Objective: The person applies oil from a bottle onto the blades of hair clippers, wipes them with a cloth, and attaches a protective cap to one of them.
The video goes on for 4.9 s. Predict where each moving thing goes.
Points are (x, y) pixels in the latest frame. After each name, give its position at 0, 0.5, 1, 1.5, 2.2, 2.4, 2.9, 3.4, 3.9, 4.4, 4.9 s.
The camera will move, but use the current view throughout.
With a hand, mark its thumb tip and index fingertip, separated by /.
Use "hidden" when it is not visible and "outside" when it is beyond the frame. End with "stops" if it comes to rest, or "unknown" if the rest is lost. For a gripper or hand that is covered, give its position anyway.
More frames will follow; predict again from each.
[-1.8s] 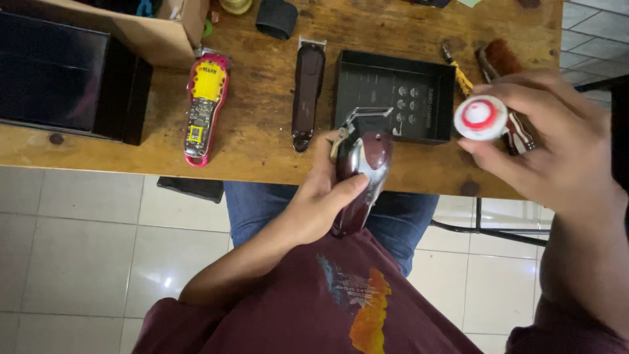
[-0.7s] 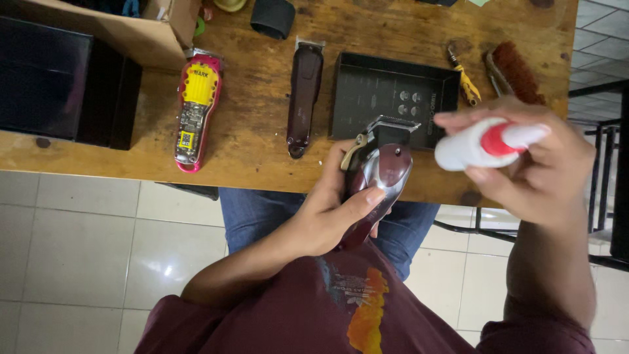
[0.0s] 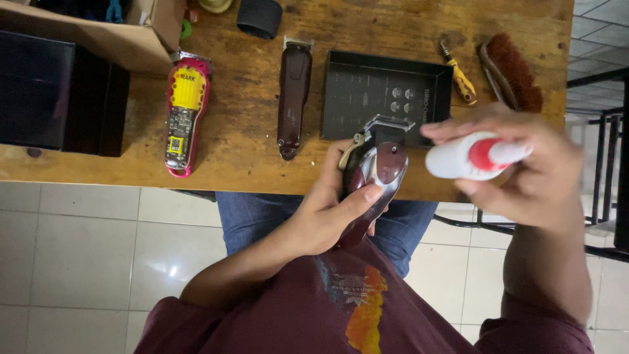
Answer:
maroon and silver hair clipper: (376, 180) (378, 182) (381, 191) (380, 192) (380, 189) (379, 188) (379, 188) (376, 188) (377, 186) stops
white oil bottle with red cap: (470, 156) (478, 115) (458, 89) (458, 87) (455, 86) (454, 86) (458, 81) (466, 88) (465, 83) (463, 83) (474, 83)
left hand: (374, 191)/(370, 154) (375, 193)/(374, 154) (380, 200)/(381, 162) (381, 199)/(384, 159) (380, 197)/(381, 158) (378, 198)/(380, 158) (376, 195)/(378, 158) (376, 194)/(378, 152) (375, 191)/(378, 152) stops
right hand: (456, 183)/(466, 137) (459, 130)/(478, 91) (450, 103)/(465, 73) (454, 87)/(454, 64) (472, 80)/(459, 54) (471, 84)/(457, 57) (483, 84)/(464, 57) (454, 98)/(461, 59) (477, 78)/(465, 54) (492, 69)/(467, 51) (475, 82)/(475, 56)

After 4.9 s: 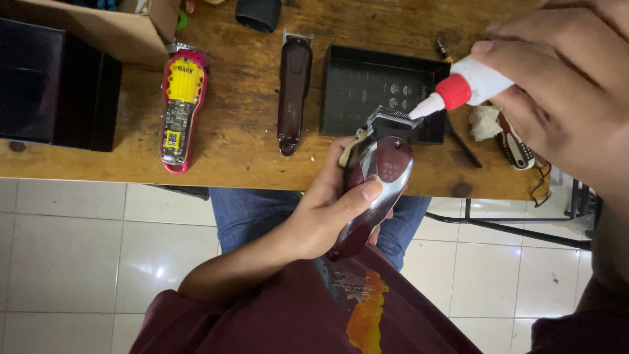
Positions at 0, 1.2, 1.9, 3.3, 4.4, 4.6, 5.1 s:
maroon and silver hair clipper: (376, 180) (377, 180) (377, 180) (365, 164) (419, 162) (426, 166) (407, 180)
white oil bottle with red cap: (481, 80) (490, 84) (496, 83) (416, 16) stops
left hand: (375, 188)/(376, 148) (371, 189)/(375, 145) (372, 187)/(374, 145) (357, 162)/(366, 135) (387, 158)/(396, 130) (391, 155)/(398, 134) (383, 154)/(374, 155)
right hand: (481, 79)/(483, 53) (508, 68)/(497, 55) (503, 78)/(502, 52) (498, 96)/(509, 84) (383, 200)/(389, 167) (385, 200)/(392, 171) (365, 209)/(375, 189)

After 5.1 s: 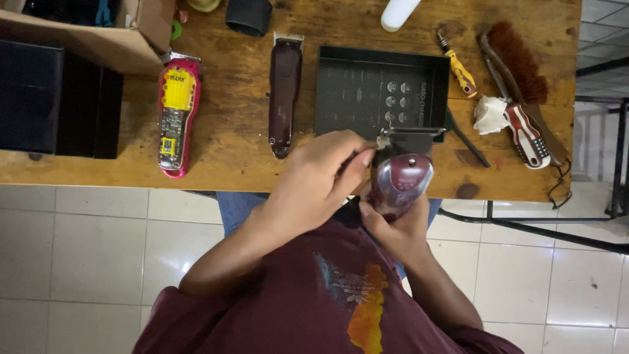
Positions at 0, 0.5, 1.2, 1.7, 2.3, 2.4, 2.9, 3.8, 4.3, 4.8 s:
maroon and silver hair clipper: (401, 179) (394, 167) (401, 161) (397, 159) (387, 161) (387, 163) (399, 160) (399, 168) (402, 166) (393, 168)
left hand: (369, 155)/(362, 155) (363, 151)/(356, 171) (367, 154)/(357, 154) (362, 151)/(354, 152) (358, 151)/(355, 171) (357, 151)/(354, 174) (363, 150)/(359, 146) (364, 160)/(359, 157) (364, 157)/(359, 154) (361, 168)/(354, 169)
right hand: (363, 208)/(372, 189) (364, 198)/(379, 169) (367, 199)/(373, 180) (364, 198)/(370, 171) (360, 194)/(369, 170) (357, 194)/(369, 168) (364, 197)/(377, 171) (366, 199)/(380, 173) (365, 201)/(376, 178) (360, 201)/(375, 174)

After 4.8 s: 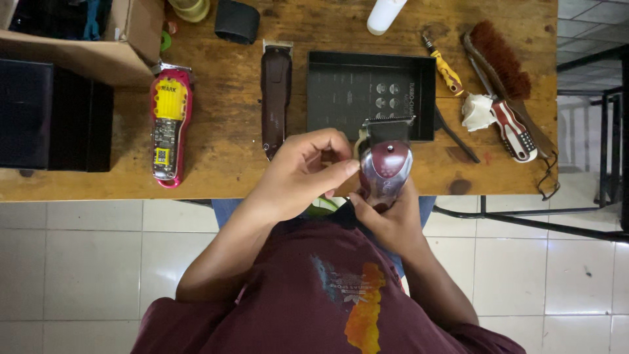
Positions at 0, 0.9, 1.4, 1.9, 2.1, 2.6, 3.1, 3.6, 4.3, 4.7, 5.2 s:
maroon and silver hair clipper: (384, 167) (385, 165) (385, 164) (380, 157) (380, 159) (386, 164) (383, 168) (386, 165) (334, 168) (348, 196) (353, 195)
crumpled white wiping cloth: (478, 112) (478, 112) (478, 112) (478, 112) (478, 112) (478, 112) (478, 112) (478, 112) (478, 112) (482, 113) (381, 162)
left hand: (352, 168)/(346, 169) (353, 166)/(348, 164) (352, 164)/(346, 165) (348, 155)/(340, 153) (346, 157)/(339, 159) (350, 160)/(345, 157) (355, 169)/(347, 172) (353, 160)/(351, 144) (356, 188)/(358, 152) (359, 218)/(371, 157) (364, 208)/(374, 155)
right hand: (354, 201)/(367, 174) (354, 202)/(365, 176) (352, 200)/(361, 184) (351, 199)/(364, 172) (349, 198)/(358, 179) (354, 199)/(366, 175) (351, 200)/(365, 174) (350, 199)/(369, 168) (458, 132)/(484, 102) (485, 124)/(487, 112) (397, 183)/(392, 169)

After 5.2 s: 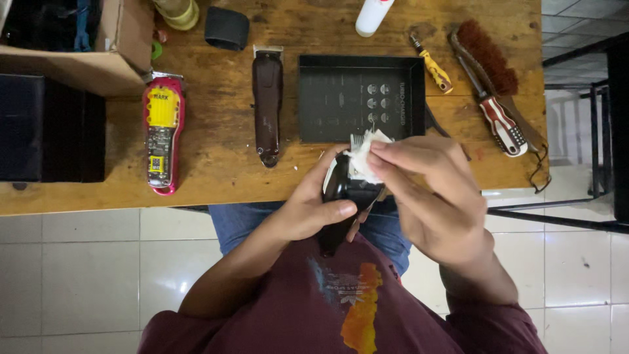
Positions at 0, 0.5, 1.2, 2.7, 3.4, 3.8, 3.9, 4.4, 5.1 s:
maroon and silver hair clipper: (346, 193) (347, 192) (348, 197) (337, 178) (335, 170) (333, 151) (336, 147) (326, 140) (314, 128)
crumpled white wiping cloth: (368, 157) (399, 167) (389, 180) (408, 127) (375, 115) (368, 133) (389, 124) (394, 127) (355, 151)
left hand: (357, 205)/(365, 153) (361, 209)/(373, 151) (362, 210)/(373, 149) (350, 192)/(350, 139) (346, 184)/(343, 129) (302, 123)/(332, 102) (301, 122)/(326, 97) (280, 121)/(332, 110) (273, 101)/(321, 102)
right hand: (388, 179)/(381, 165) (411, 183)/(400, 176) (405, 180)/(393, 175) (419, 122)/(415, 115) (396, 119)/(377, 115) (389, 136)/(385, 130) (401, 125)/(397, 120) (406, 137)/(408, 122) (364, 166)/(350, 166)

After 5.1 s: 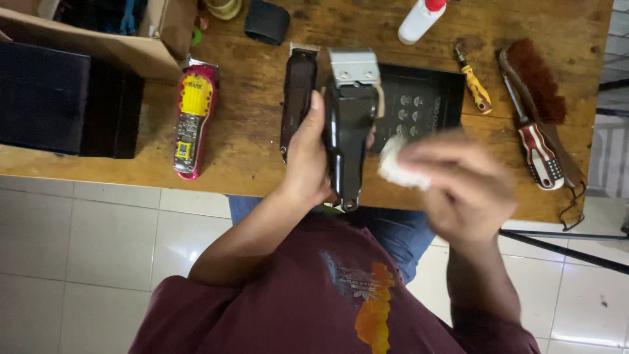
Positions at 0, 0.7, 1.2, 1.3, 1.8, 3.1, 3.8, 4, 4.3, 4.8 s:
maroon and silver hair clipper: (350, 128) (346, 131) (358, 129) (356, 134) (346, 126) (359, 126) (353, 118) (320, 97) (311, 111) (248, 91)
crumpled white wiping cloth: (399, 164) (430, 151) (362, 157) (375, 158) (389, 190) (375, 122) (367, 99) (331, 172) (374, 149) (412, 160)
left hand: (313, 95)/(361, 101) (321, 97)/(367, 94) (331, 99)/(377, 108) (330, 101)/(373, 110) (350, 122)/(360, 96) (348, 111)/(372, 88) (321, 112)/(356, 99) (282, 96)/(327, 89) (278, 106)/(332, 81) (275, 112)/(241, 75)
right hand: (398, 176)/(384, 174) (437, 155)/(437, 152) (373, 156)/(372, 153) (381, 161)/(372, 156) (409, 190)/(394, 195) (386, 147)/(379, 140) (373, 127)/(367, 120) (326, 185)/(326, 178) (378, 162)/(376, 163) (419, 160)/(416, 160)

